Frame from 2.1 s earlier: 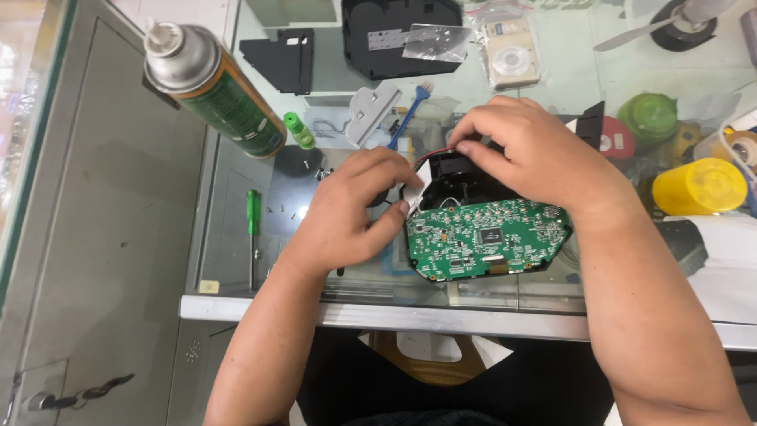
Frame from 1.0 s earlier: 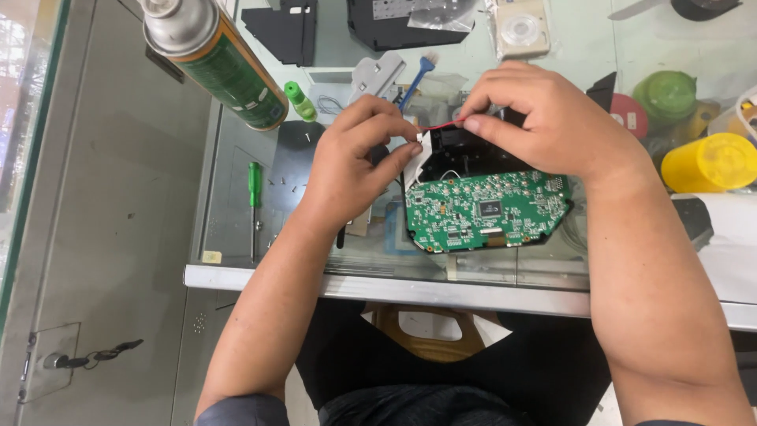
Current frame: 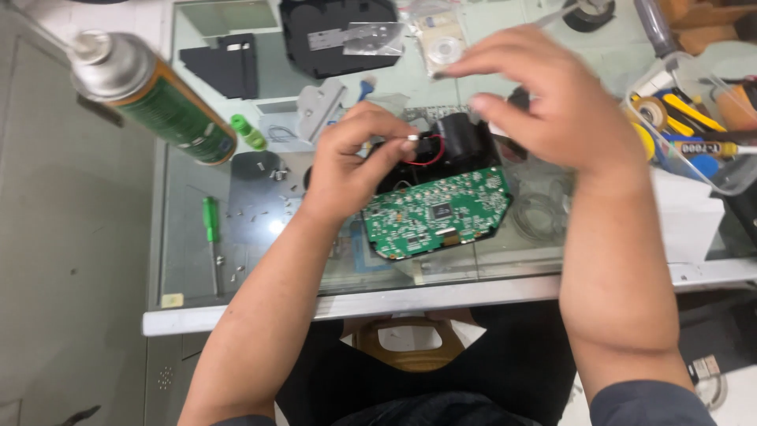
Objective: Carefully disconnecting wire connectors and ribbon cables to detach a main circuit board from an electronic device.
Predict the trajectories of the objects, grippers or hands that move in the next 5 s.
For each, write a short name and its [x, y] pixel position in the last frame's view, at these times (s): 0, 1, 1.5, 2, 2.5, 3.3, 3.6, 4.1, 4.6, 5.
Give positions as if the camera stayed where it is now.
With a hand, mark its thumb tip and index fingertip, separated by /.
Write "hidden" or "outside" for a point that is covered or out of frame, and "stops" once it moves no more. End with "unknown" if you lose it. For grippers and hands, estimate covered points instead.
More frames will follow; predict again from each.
green circuit board: [438, 213] [439, 221] [439, 219] [435, 220] [439, 219] [440, 193] [444, 164] [443, 154] [445, 154] [445, 168]
red and black wire with white connector: [431, 154] [401, 152] [404, 150] [400, 145] [402, 144] [398, 143] [391, 138] [389, 129] [396, 123] [415, 128]
left hand: [411, 141]/[414, 140] [394, 141]/[396, 140] [394, 141]/[393, 141] [389, 139]/[387, 140] [390, 140]/[389, 139] [387, 138]/[386, 136] [379, 131]/[379, 132] [373, 118]/[376, 125] [379, 117]/[381, 122] [394, 129]/[395, 128]
right hand: [473, 96]/[448, 74] [452, 254]/[435, 184] [459, 253]/[430, 182] [452, 246]/[429, 184] [483, 253]/[443, 192] [484, 204]/[452, 177] [486, 151]/[462, 144] [507, 118]/[452, 122] [475, 158]/[461, 106] [461, 168]/[460, 157]

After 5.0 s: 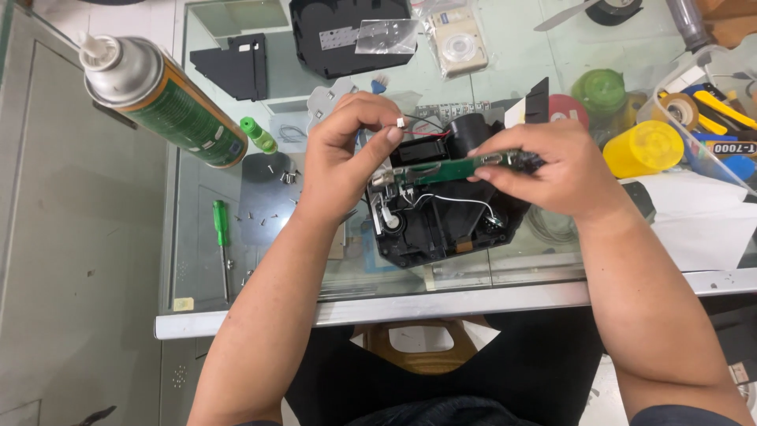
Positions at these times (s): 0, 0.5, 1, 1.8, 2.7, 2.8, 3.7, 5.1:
green circuit board: [453, 169] [455, 180] [452, 169] [459, 199] [461, 198] [468, 197] [432, 168] [443, 158]
red and black wire with white connector: [421, 129] [419, 137] [435, 124] [472, 139] [466, 191] [466, 191] hidden [531, 153]
left hand: [400, 129]/[401, 128] [406, 142]/[405, 143] [402, 119]/[402, 118] [453, 156]/[466, 148] [454, 164]/[454, 86] [492, 227]/[470, 134] [437, 210]/[443, 118] [441, 216]/[443, 128]
right hand: [470, 169]/[469, 158] [482, 182]/[476, 164] [495, 165]/[483, 156] [501, 173]/[488, 177] [487, 172]/[498, 149] [489, 173]/[507, 140] [412, 191]/[418, 165] [485, 139]/[473, 134]

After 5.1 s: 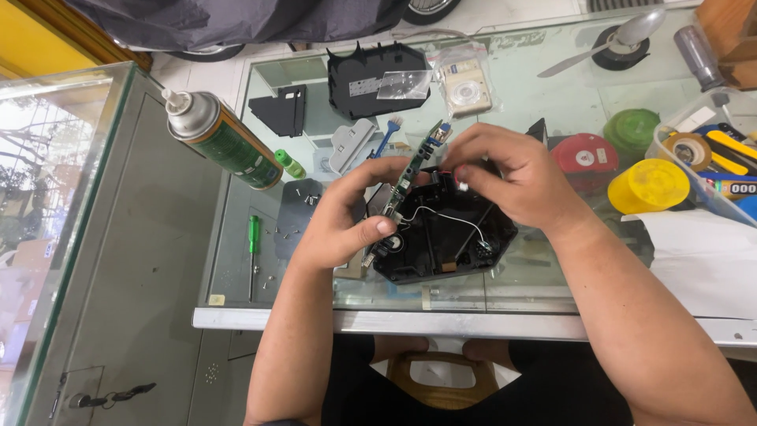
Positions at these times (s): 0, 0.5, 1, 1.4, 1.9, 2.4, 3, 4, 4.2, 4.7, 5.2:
green circuit board: [406, 183] [410, 180] [406, 178] [398, 175] [419, 179] [427, 182] [425, 181] [437, 179] [439, 178] [446, 181] [447, 193]
red and black wire with white connector: [455, 179] [453, 163] [455, 176] [462, 174] [439, 183] [444, 189] [440, 193] [446, 205] [447, 203] [452, 206] [451, 185]
left hand: [395, 229]/[413, 160] [398, 229]/[415, 162] [392, 226]/[410, 163] [382, 209]/[404, 158] [405, 210]/[420, 155] [425, 228]/[428, 160] [421, 226]/[426, 159] [441, 235]/[439, 179] [441, 236]/[441, 183] [441, 226]/[443, 182] [436, 226]/[445, 190]
right hand: [452, 170]/[441, 166] [455, 160]/[453, 159] [448, 172]/[455, 164] [453, 179]/[450, 177] [442, 189]/[441, 185] [448, 194]/[447, 193] [446, 197]/[439, 192] [452, 199]/[450, 202] [448, 197]/[453, 206] [454, 189]/[462, 200] [466, 180]/[451, 167]

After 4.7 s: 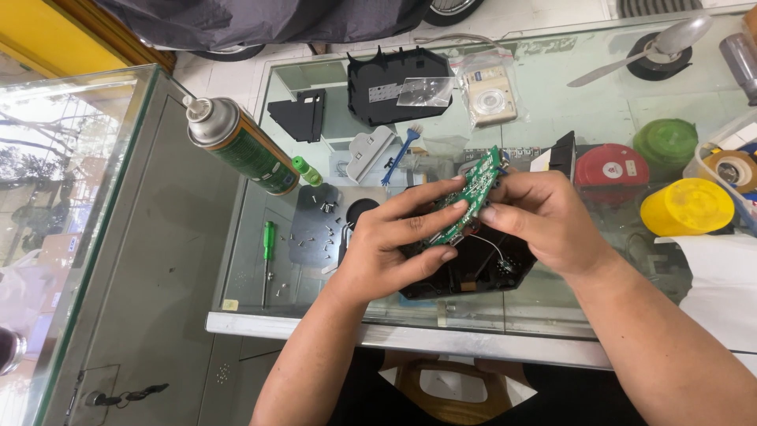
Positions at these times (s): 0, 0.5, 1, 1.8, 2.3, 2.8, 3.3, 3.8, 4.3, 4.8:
green circuit board: [468, 202] [469, 216] [471, 224] [473, 224] [473, 227] [472, 206] [434, 192] [463, 221] [479, 251] [472, 254]
red and black wire with white connector: [474, 228] [474, 208] [473, 186] [473, 186] [473, 186] [473, 186] [473, 186] [473, 186] [473, 186] [474, 196]
left hand: [462, 251]/[466, 206] [456, 250]/[468, 213] [459, 258]/[471, 221] [459, 257]/[471, 221] [462, 260]/[473, 223] [450, 247]/[461, 210] [411, 217]/[418, 182] [459, 264]/[459, 197] [489, 291]/[486, 222] [464, 297]/[476, 240]
right hand: [476, 210]/[485, 222] [490, 203]/[475, 189] [492, 211]/[485, 213] [488, 224]/[482, 213] [493, 215]/[488, 221] [500, 211]/[484, 149] [477, 199]/[478, 127] [531, 175]/[512, 163] [532, 173]/[508, 185] [500, 213]/[484, 219]

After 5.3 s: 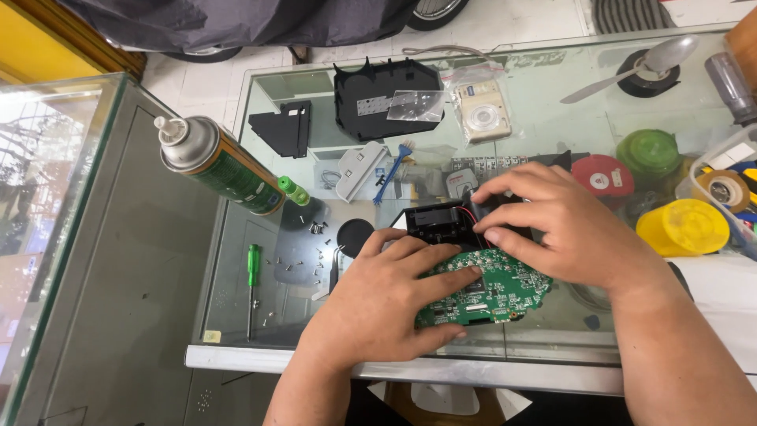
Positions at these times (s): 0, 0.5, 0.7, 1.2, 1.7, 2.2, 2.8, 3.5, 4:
green circuit board: [475, 288] [468, 285] [466, 285] stops
red and black wire with white connector: [470, 218] [464, 218] [454, 218] [453, 224] [445, 228] [455, 222] stops
left hand: [465, 329]/[473, 276] [460, 328]/[470, 272] [458, 326]/[468, 273] [457, 327]/[464, 273] [458, 330]/[461, 254] [462, 320]/[465, 263] [459, 309]/[455, 257] [449, 292]/[446, 254] [447, 298]/[452, 256]
right hand: [489, 234]/[477, 234] [496, 245]/[482, 244] [492, 240]/[464, 235] [479, 255]/[475, 255] [489, 244]/[471, 250] [503, 233]/[490, 251] [504, 230]/[483, 244] [494, 248]/[469, 250] [490, 253]/[465, 253]

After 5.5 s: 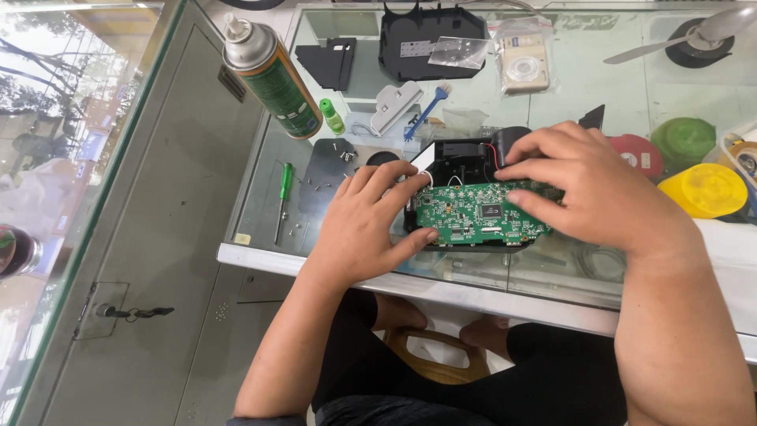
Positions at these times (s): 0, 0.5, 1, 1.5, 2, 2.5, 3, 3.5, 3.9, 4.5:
red and black wire with white connector: [494, 157] [496, 159] [494, 161] [492, 163] [489, 164] [485, 163] [485, 165] [485, 170] [488, 166] [490, 166]
left hand: [435, 229]/[425, 180] [468, 247]/[465, 184] [471, 251]/[462, 189] [471, 242]/[462, 188] [476, 226]/[468, 185] [473, 196]/[477, 173] [489, 200]/[478, 181] [460, 248]/[477, 188] [452, 241]/[475, 190] [439, 238]/[469, 190]
right hand: [511, 200]/[497, 181] [524, 172]/[498, 165] [534, 165]/[496, 167] [539, 162]/[501, 175] [536, 162]/[496, 174] [532, 167]/[485, 177] [529, 173]/[488, 184] [515, 155]/[492, 159] [523, 159]/[487, 157] [515, 160]/[489, 159]

